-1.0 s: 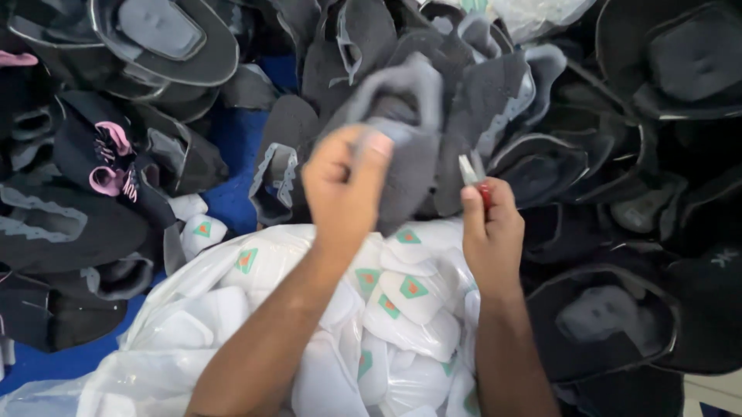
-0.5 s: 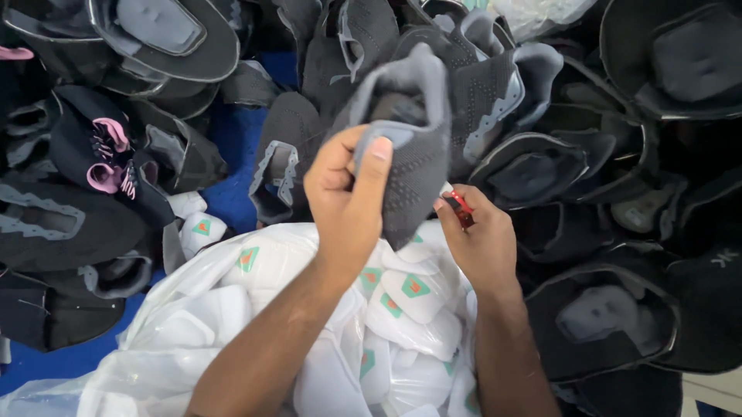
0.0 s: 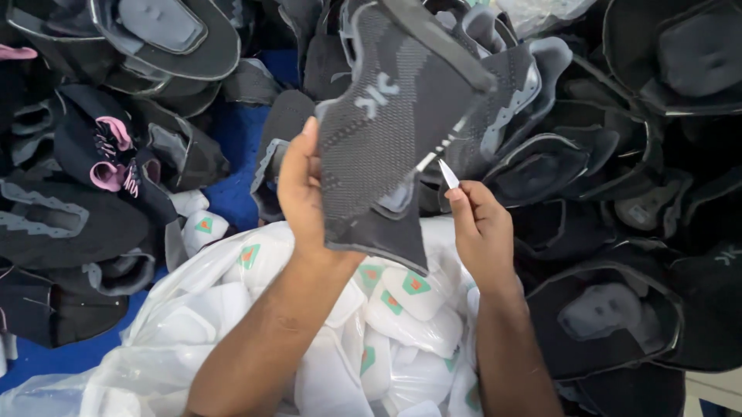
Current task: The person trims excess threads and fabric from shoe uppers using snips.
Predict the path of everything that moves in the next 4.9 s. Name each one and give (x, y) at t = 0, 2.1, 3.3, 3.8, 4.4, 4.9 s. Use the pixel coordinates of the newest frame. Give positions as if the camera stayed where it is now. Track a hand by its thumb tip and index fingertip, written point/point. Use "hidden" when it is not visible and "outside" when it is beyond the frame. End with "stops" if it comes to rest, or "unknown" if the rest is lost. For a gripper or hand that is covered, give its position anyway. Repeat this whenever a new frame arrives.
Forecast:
red-handled thread snips: (453, 181) (544, 191) hidden hidden (506, 198) (465, 208)
black knit shoe upper with grey lining: (388, 133) (460, 147) hidden (479, 176) (440, 141) (410, 148)
left hand: (307, 127)/(356, 112) (392, 368)/(393, 362) (460, 160)/(446, 154) (502, 193)/(504, 181) (398, 175)/(412, 160) (402, 192)/(403, 193)
right hand: (456, 191)/(449, 194) (513, 183)/(501, 158) unknown

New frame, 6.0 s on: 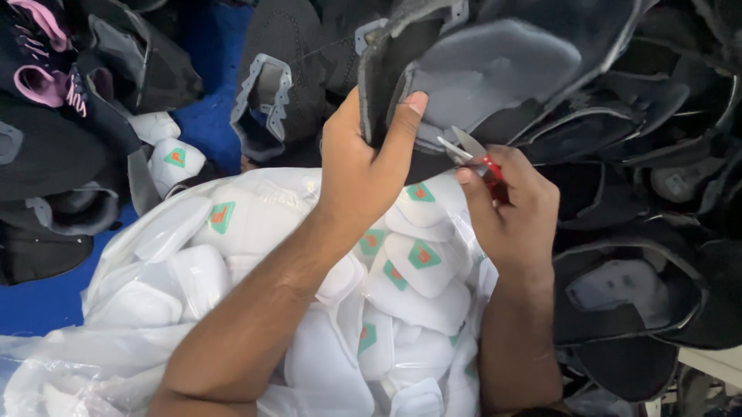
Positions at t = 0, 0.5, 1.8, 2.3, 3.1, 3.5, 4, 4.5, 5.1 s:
red-handled thread snips: (479, 159) (480, 159) (479, 165) (580, 163) (508, 157) (543, 167) (594, 183) (553, 161) (499, 162)
black knit shoe upper with grey lining: (487, 75) (470, 84) (511, 83) (459, 87) (498, 86) (479, 91) (511, 123) (469, 128) (465, 114)
left hand: (419, 101)/(414, 105) (410, 104)/(418, 110) (440, 126)/(439, 147) (411, 110)/(423, 133) (425, 127)/(429, 146) (418, 124)/(425, 146) (447, 154)/(432, 58) (427, 117)/(440, 91) (416, 112)/(423, 100)
right hand: (464, 167)/(482, 157) (463, 166)/(480, 176) (464, 174)/(473, 180) (597, 173)/(544, 183) (505, 172)/(504, 195) (508, 170)/(499, 186) (543, 166)/(555, 125) (514, 159)/(511, 150) (474, 170)/(500, 168)

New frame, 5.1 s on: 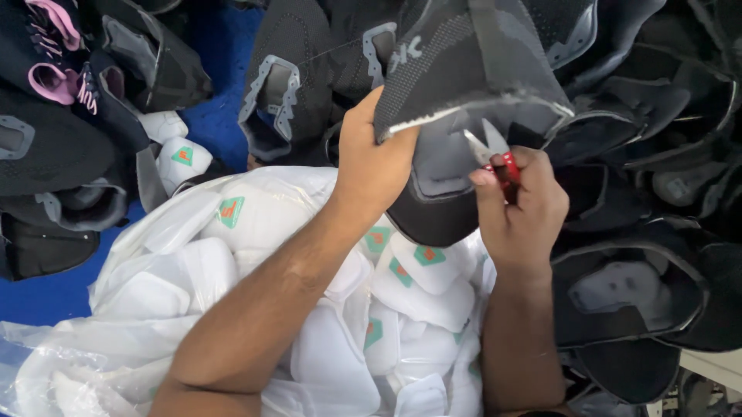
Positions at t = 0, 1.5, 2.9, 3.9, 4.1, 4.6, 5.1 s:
red-handled thread snips: (499, 158) (491, 154) (607, 162) (633, 160) (632, 157) (611, 167) (607, 147)
black knit shoe upper with grey lining: (466, 110) (460, 121) (458, 111) (547, 105) (537, 104) (469, 86) (460, 88)
left hand: (419, 108)/(425, 96) (422, 115)/(428, 102) (406, 91)/(417, 81) (494, 171)/(443, 191) (464, 130)/(441, 157) (395, 99)/(433, 90) (414, 106)/(437, 79)
right hand: (474, 165)/(500, 164) (470, 160)/(490, 168) (580, 170)/(560, 159) (599, 149)/(570, 113) (595, 150)/(565, 112) (570, 161)/(554, 146) (624, 163)/(570, 149)

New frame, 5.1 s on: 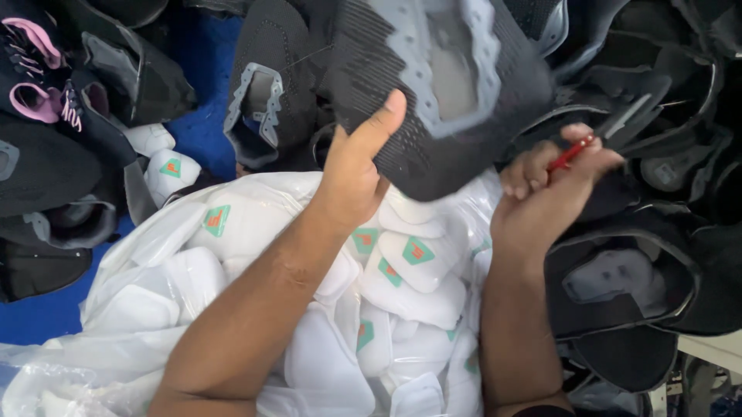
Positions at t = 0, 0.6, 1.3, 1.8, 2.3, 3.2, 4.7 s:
red-handled thread snips: (592, 139) (476, 158) (498, 149) (532, 151) (570, 152) (523, 157) (519, 162)
black knit shoe upper with grey lining: (441, 87) (452, 81) (448, 95) (443, 95) (461, 125) (453, 126) (445, 133)
left hand: (395, 107)/(419, 79) (424, 125)/(431, 127) (417, 123)/(427, 117) (413, 120)/(422, 104) (365, 132)/(426, 125) (404, 124)/(437, 115) (387, 108)/(425, 93)
right hand: (610, 154)/(556, 143) (463, 161)/(473, 174) (483, 154)/(492, 172) (530, 160)/(523, 156) (530, 167)/(517, 128) (503, 172)/(511, 169) (498, 169)/(510, 169)

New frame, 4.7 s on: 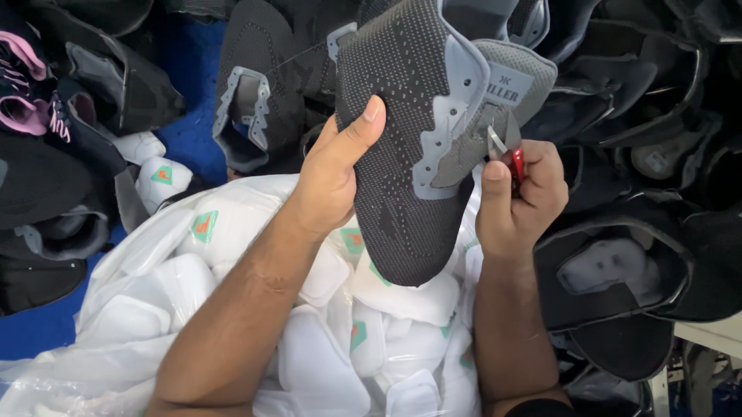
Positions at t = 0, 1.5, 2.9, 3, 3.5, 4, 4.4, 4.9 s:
red-handled thread snips: (509, 154) (582, 146) (535, 131) (527, 130) (502, 173) (534, 134) (579, 119) (596, 131)
black knit shoe upper with grey lining: (431, 127) (471, 123) (292, 37) (331, 45) (493, 68) (423, 101) (449, 102) outside
left hand: (370, 105)/(410, 88) (418, 130)/(421, 94) (313, 87)/(303, 14) (362, 86)/(364, 36) (418, 166)/(450, 123) (374, 88)/(308, 13) (378, 93)/(397, 96) (232, 56)/(245, 52)
right hand: (488, 162)/(501, 161) (538, 145)/(504, 112) (497, 132)/(497, 132) (489, 134)/(488, 136) (474, 158)/(485, 138) (509, 138)/(502, 149) (567, 134)/(556, 114) (609, 144)/(569, 144)

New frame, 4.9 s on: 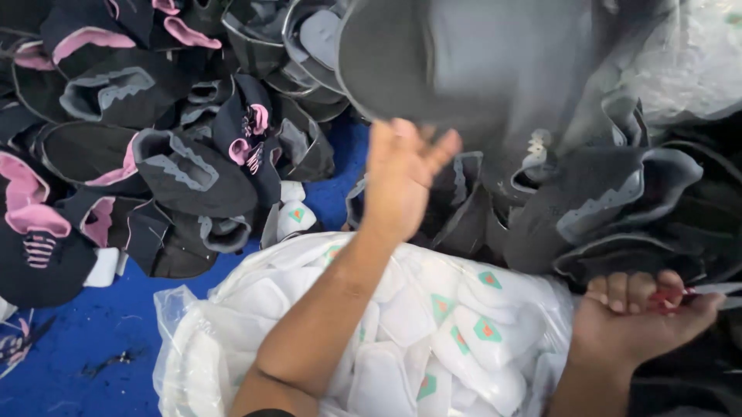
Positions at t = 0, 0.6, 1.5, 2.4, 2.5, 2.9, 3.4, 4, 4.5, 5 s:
red-handled thread snips: (684, 294) outside (697, 286) (640, 267) (637, 266) (642, 272) (705, 330) (619, 260) (647, 283) (625, 280)
black knit shoe upper with grey lining: (626, 257) (626, 257) (626, 257) (626, 257) (631, 259) (615, 263) (608, 268) (594, 255) (593, 270) (586, 262)
left hand: (411, 151)/(417, 151) (489, 198)/(492, 186) (515, 259)/(525, 230) (494, 270)/(503, 240) (493, 271)/(502, 242) (488, 270)/(496, 243) (483, 273)/(488, 246) (462, 267)/(472, 241) (505, 273)/(518, 247) (521, 287)/(543, 227)
right hand: (698, 312)/(654, 298) outside (650, 268)/(707, 255) (610, 257)/(680, 251) (606, 257)/(650, 252) (617, 264)/(636, 262) (713, 307)/(724, 292) (599, 247)/(632, 230) (618, 263)/(638, 257) (595, 265)/(618, 251)

